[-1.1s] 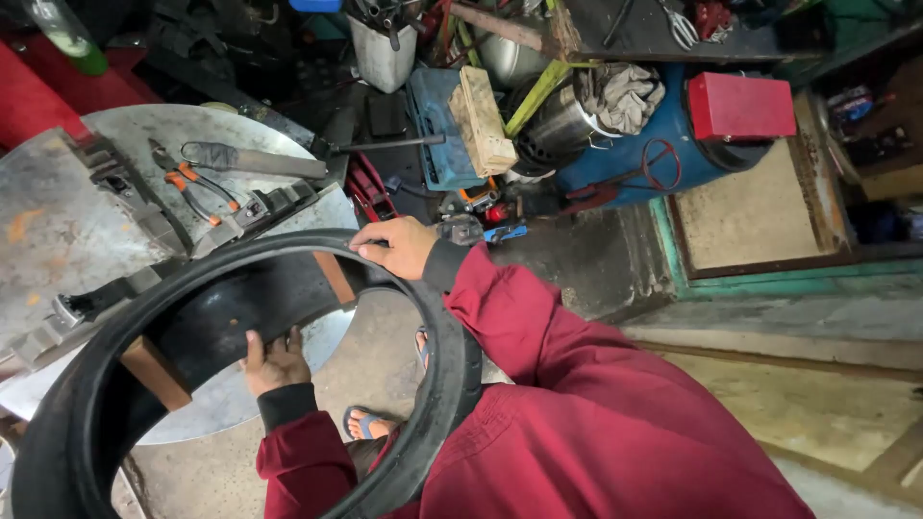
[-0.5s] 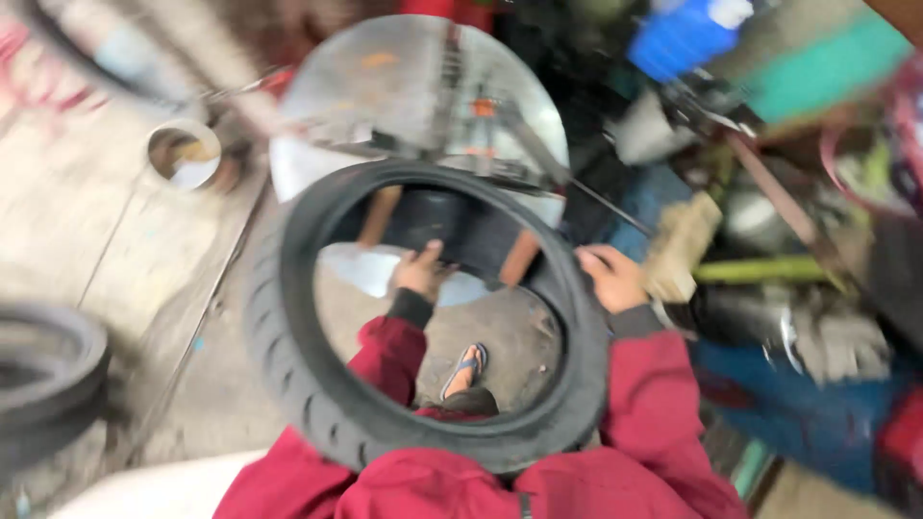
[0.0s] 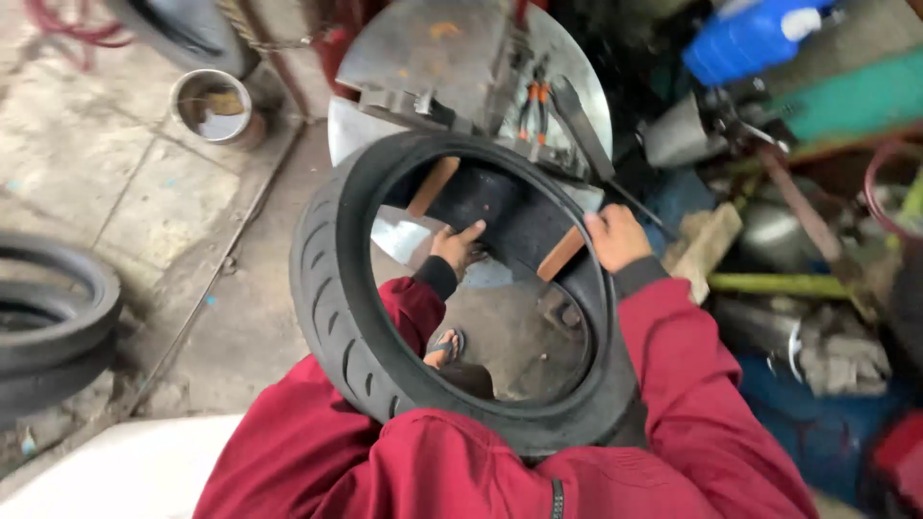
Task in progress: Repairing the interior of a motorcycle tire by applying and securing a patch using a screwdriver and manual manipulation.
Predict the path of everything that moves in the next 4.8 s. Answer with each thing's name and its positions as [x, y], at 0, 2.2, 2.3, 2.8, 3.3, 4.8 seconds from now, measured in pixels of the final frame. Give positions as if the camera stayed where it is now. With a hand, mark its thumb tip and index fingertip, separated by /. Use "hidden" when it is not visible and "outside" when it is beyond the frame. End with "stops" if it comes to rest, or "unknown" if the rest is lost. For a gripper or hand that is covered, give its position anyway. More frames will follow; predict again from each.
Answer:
black motorcycle tire: [469, 293] [443, 259] [446, 253] [475, 243] [475, 243] [454, 300]
yellow and black screwdriver: hidden hidden outside outside [530, 78] [534, 275]
left hand: [493, 224]/[479, 221] outside outside outside [495, 64]/[511, 53] [479, 243]/[475, 236]
right hand: [592, 223]/[605, 227] [557, 238]/[592, 252] [576, 213]/[602, 234] [532, 135]/[530, 139] [585, 123]/[538, 157] [544, 295]/[534, 260]

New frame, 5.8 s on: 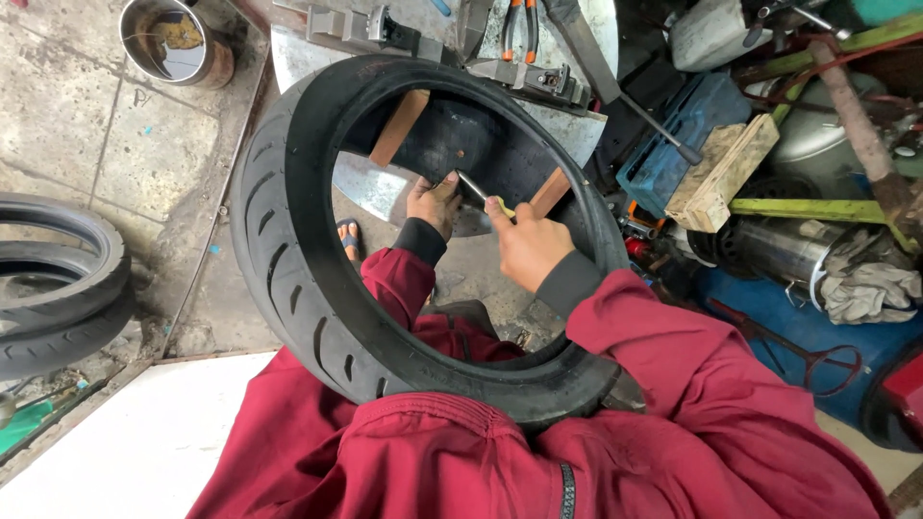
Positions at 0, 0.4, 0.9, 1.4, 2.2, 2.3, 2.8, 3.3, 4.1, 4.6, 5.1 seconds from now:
right hand: [507, 241]/[491, 200] [502, 230]/[488, 190] [512, 227]/[511, 193] [506, 224]/[498, 191] [510, 228]/[497, 194] [510, 230]/[499, 198] [498, 223]/[484, 191] [512, 228]/[505, 194] [519, 225]/[510, 194] [507, 223]/[500, 194] [505, 222]/[491, 190]

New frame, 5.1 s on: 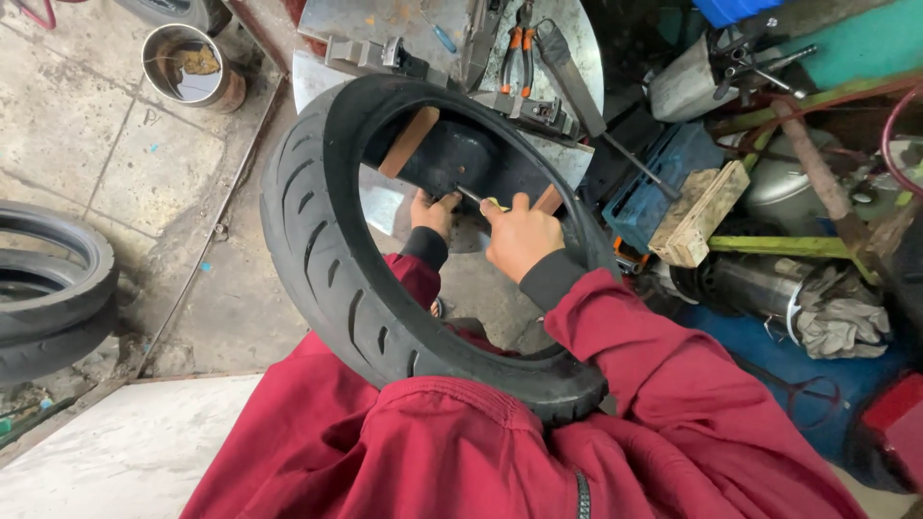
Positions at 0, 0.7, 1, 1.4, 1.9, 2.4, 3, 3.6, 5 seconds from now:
yellow and black screwdriver: [489, 205] [485, 203] [487, 212] [489, 220] [495, 223] [489, 227] [492, 222] [486, 208] [492, 219]
right hand: [500, 230]/[487, 200] [484, 238]/[480, 203] [485, 223]/[491, 198] [491, 238]/[495, 210] [498, 241]/[498, 213] [495, 242]/[493, 213] [494, 236]/[493, 210] [492, 229]/[485, 204] [495, 251]/[497, 217]

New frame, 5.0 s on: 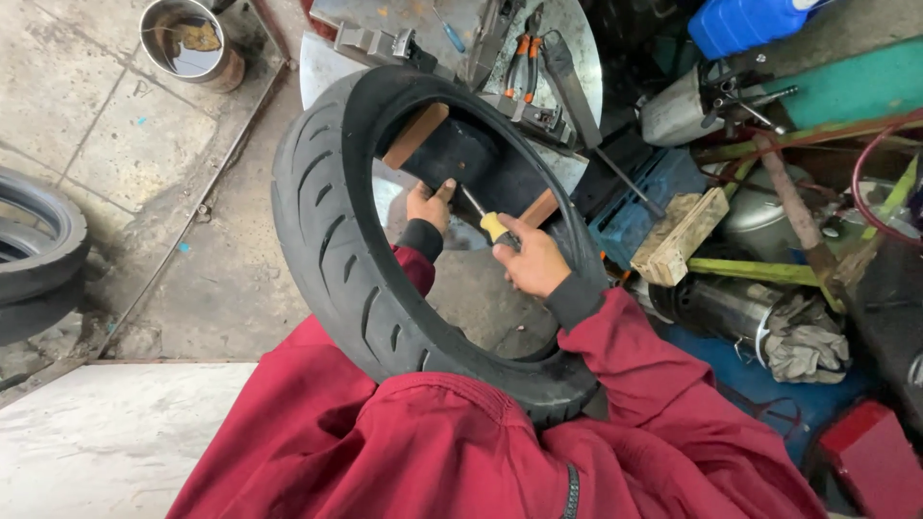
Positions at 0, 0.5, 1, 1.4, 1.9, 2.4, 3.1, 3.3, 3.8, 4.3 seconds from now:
yellow and black screwdriver: [492, 223] [493, 221] [484, 214] [483, 215] [488, 216] [495, 224] [491, 215] [490, 215] [480, 208] [502, 217]
left hand: [452, 180]/[444, 176] [459, 183]/[451, 176] [460, 189]/[448, 176] [458, 189]/[449, 177] [455, 187]/[451, 181] [453, 189]/[443, 179] [462, 189]/[455, 185] [463, 188]/[452, 182] [462, 195]/[447, 182] [454, 199]/[449, 187]
right hand: [493, 254]/[496, 222] [495, 237]/[497, 211] [489, 246]/[486, 212] [484, 232]/[486, 205] [491, 224]/[496, 213] [499, 240]/[505, 218] [497, 236]/[495, 210] [495, 238]/[497, 213] [485, 233]/[485, 206] [504, 237]/[506, 212]

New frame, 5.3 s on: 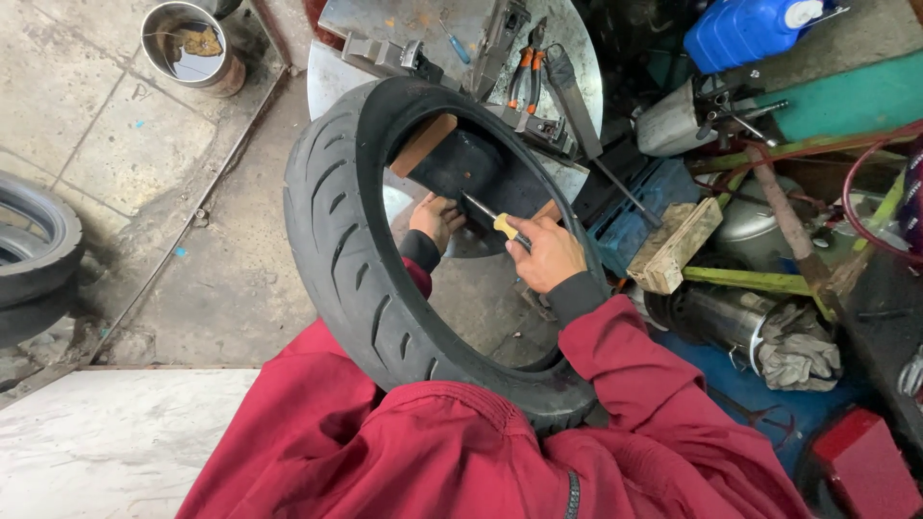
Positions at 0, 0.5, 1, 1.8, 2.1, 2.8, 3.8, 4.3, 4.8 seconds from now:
yellow and black screwdriver: [502, 223] [491, 219] [505, 226] [499, 222] [497, 219] [571, 227] [599, 132] [514, 87] [486, 103]
right hand: [512, 246]/[509, 221] [495, 242]/[496, 218] [508, 244]/[511, 223] [502, 240]/[505, 218] [499, 241]/[502, 219] [571, 249]/[580, 226] [602, 149]/[610, 126] [517, 99]/[518, 83] [500, 114]/[496, 95]

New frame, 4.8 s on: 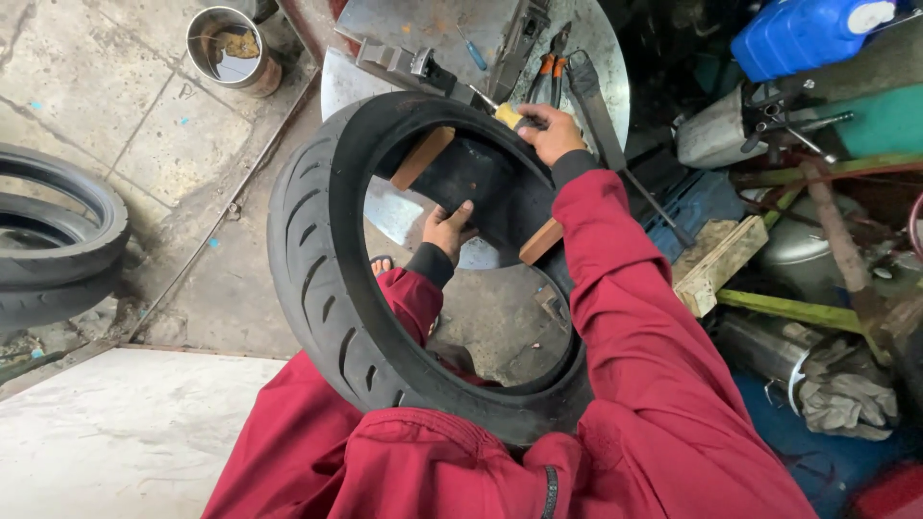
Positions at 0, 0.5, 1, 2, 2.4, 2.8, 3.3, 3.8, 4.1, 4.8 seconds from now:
black motorcycle tire: [444, 267] [439, 271] [448, 270] [445, 261] [442, 263] [432, 272] [409, 276] [419, 280] [431, 271] [431, 271]
small black tire patch: hidden hidden hidden hidden hidden hidden hidden hidden [420, 228] [479, 247]
left hand: [472, 201]/[467, 195] [476, 206]/[465, 196] [479, 200]/[466, 191] [419, 228]/[419, 223] [420, 223]/[419, 224] [434, 194]/[437, 175] [432, 195]/[429, 176] [412, 205]/[406, 190] [443, 237]/[433, 223] [476, 254]/[477, 249]
right hand: [519, 126]/[516, 106] [530, 135]/[524, 124] [506, 150]/[515, 130] [519, 169]/[523, 139] [561, 174]/[566, 154] [598, 215]/[599, 207] [553, 180]/[539, 167] [558, 185]/[548, 172] [593, 175]/[592, 168] [481, 251]/[483, 243]

